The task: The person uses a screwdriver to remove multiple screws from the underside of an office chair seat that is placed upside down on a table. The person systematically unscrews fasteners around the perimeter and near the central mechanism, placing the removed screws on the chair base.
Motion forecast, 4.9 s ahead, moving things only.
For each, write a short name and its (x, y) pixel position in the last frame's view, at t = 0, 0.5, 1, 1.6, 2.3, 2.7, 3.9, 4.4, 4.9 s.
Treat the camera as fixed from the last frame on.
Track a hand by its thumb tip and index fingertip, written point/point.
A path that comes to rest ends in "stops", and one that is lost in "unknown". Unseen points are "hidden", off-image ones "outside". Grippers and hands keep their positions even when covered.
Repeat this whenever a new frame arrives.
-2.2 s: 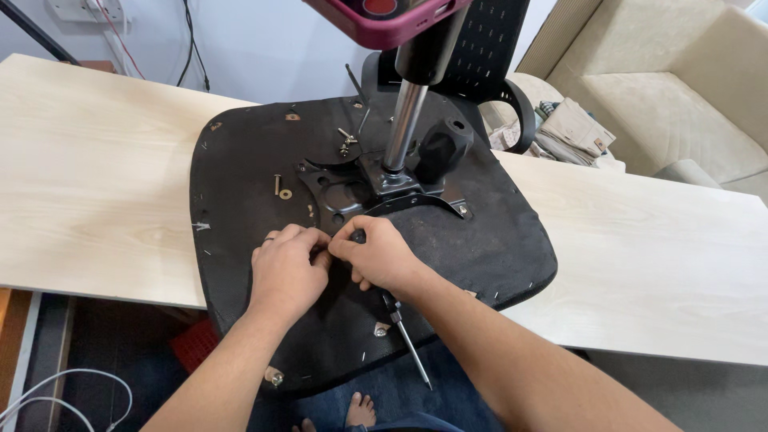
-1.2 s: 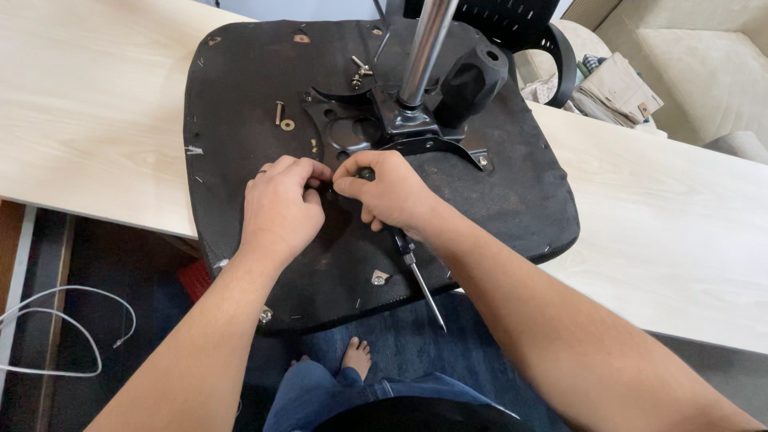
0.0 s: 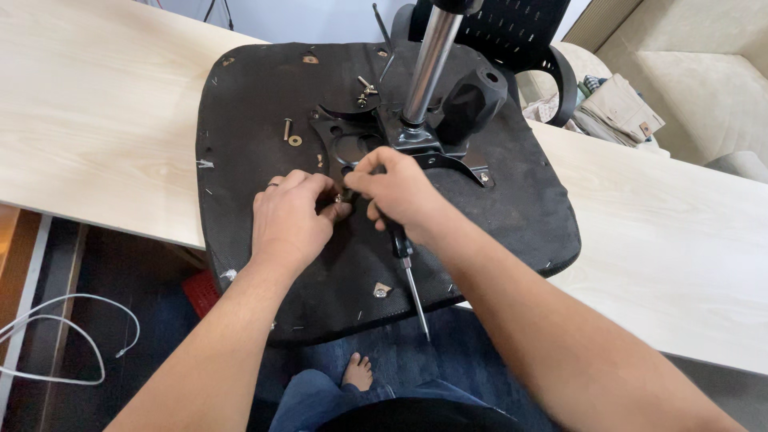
black-handled screwdriver: (402, 248) (401, 137) (388, 132) (362, 133) (351, 134) (350, 136) (366, 129) (365, 133) (370, 144)
left hand: (345, 207)/(332, 195) (346, 204)/(339, 195) (349, 204)/(342, 193) (346, 207)/(343, 196) (348, 202)/(346, 194) stops
right hand: (346, 178)/(356, 179) (425, 54)/(443, 40) (400, 53)/(416, 45) (336, 107)/(351, 53) (343, 108)/(340, 57) (339, 103)/(348, 75) (348, 87)/(378, 66) (366, 92)/(377, 65) (380, 99)/(369, 79)

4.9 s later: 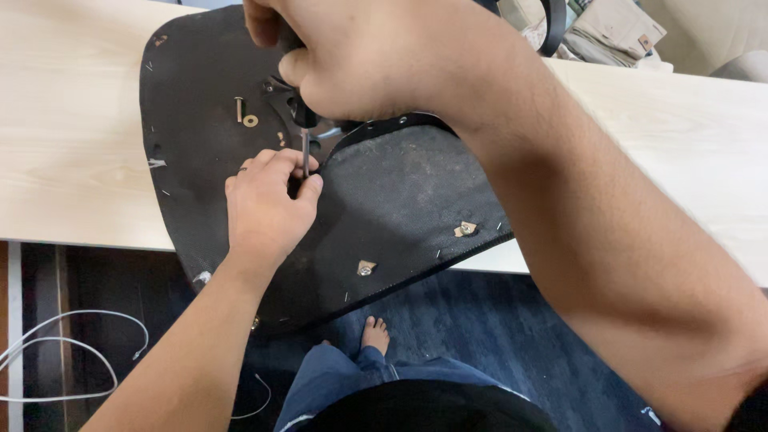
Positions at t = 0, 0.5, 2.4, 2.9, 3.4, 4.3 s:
black-handled screwdriver: (304, 114) (299, 141) hidden hidden (300, 110) (303, 119)
right hand: (303, 58)/(284, 35) (284, 73)/(257, 61) unknown

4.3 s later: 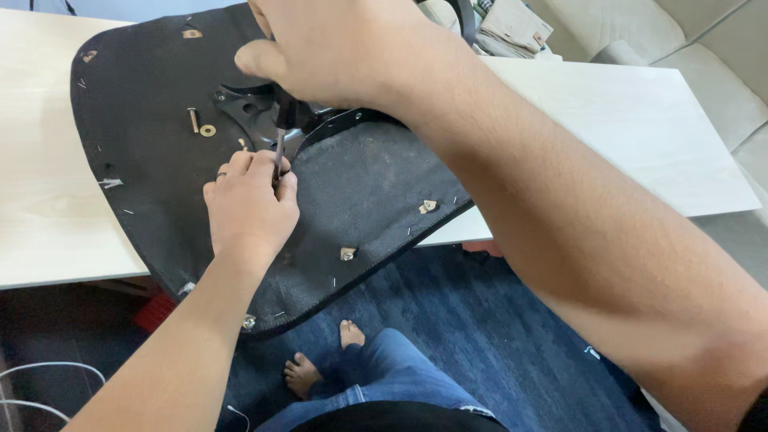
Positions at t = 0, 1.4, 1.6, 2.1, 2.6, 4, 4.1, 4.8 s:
black-handled screwdriver: (286, 114) (286, 124) (285, 118) (294, 120) (289, 114) (269, 124) (268, 126) (266, 136)
right hand: (255, 63)/(282, 34) (257, 74)/(274, 37) (289, 72)/(272, 45) (289, 80)/(274, 42) (301, 79)/(276, 44) (279, 80)/(246, 47) (265, 82)/(243, 46) (243, 83)/(254, 41)

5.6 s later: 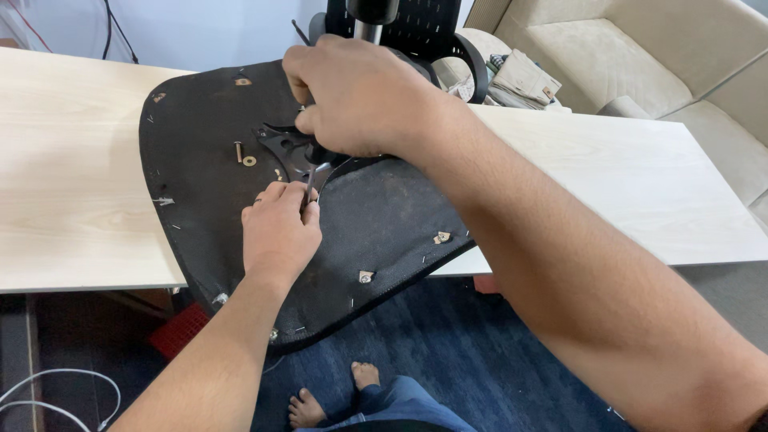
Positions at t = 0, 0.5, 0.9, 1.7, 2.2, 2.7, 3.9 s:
right hand: (304, 117)/(311, 93) (300, 118)/(304, 94) (315, 124)/(308, 97) (313, 121)/(316, 94) (297, 115)/(304, 93) (302, 109)/(297, 87) (293, 112)/(304, 92)

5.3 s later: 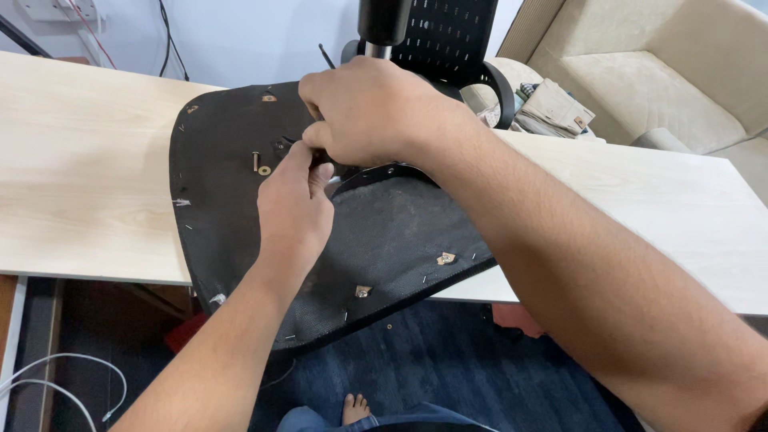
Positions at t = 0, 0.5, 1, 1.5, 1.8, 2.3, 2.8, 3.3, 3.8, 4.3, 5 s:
black-handled screwdriver: (318, 157) (321, 163) (316, 158) (323, 166) (312, 173) (310, 172) (317, 179) (324, 164) (329, 170) (315, 173) (307, 169)
left hand: (331, 163)/(322, 150) (309, 165)/(317, 155) (303, 221)/(306, 203) (310, 221)/(306, 204) (311, 218)/(306, 205) (312, 218)/(307, 205) (311, 219)/(308, 204) (305, 221)/(302, 199) (306, 223)/(305, 205) (303, 223)/(305, 198) (295, 216)/(303, 201)
right hand: (318, 135)/(326, 108) (316, 132)/(323, 110) (303, 129)/(304, 101) (318, 135)/(333, 115) (309, 150)/(295, 114) (296, 136)/(299, 105) (297, 138)/(300, 95) (320, 138)/(329, 109) (330, 141)/(338, 110) (317, 135)/(315, 85) (277, 128)/(284, 88)

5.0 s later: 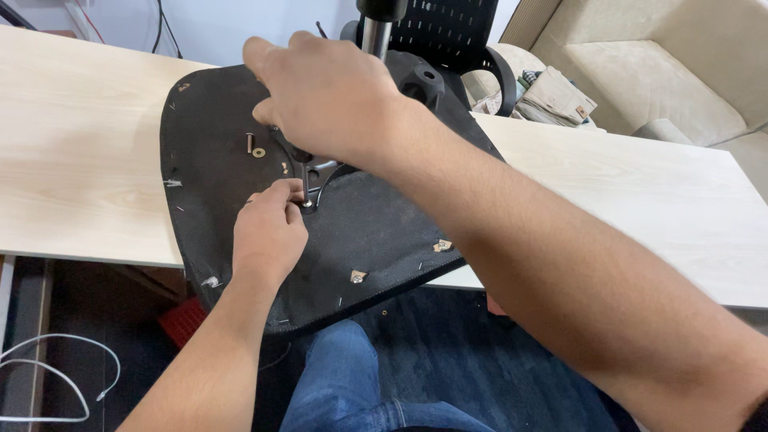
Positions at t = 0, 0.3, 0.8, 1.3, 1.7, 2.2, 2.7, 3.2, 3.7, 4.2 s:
black-handled screwdriver: (304, 155) (310, 148) (317, 149) (318, 147) (319, 147) (316, 139) (320, 134) (317, 131) (317, 129) (313, 136)
left hand: (291, 204)/(300, 188) (291, 205)/(300, 189) (292, 205)/(299, 191) (336, 174)/(312, 160) (340, 151)/(317, 133) (342, 141)/(334, 129) (345, 143)/(328, 127) (338, 142)/(327, 126) (325, 147)/(320, 127) (328, 153)/(321, 144)
right hand: (273, 111)/(281, 70) (297, 110)/(304, 72) (302, 117)/(315, 92) (319, 121)/(309, 83) (301, 103)/(323, 88) (302, 108)/(323, 93) (315, 120)/(323, 100) (329, 120)/(332, 91) (332, 126)/(316, 93) (332, 146)/(306, 108)

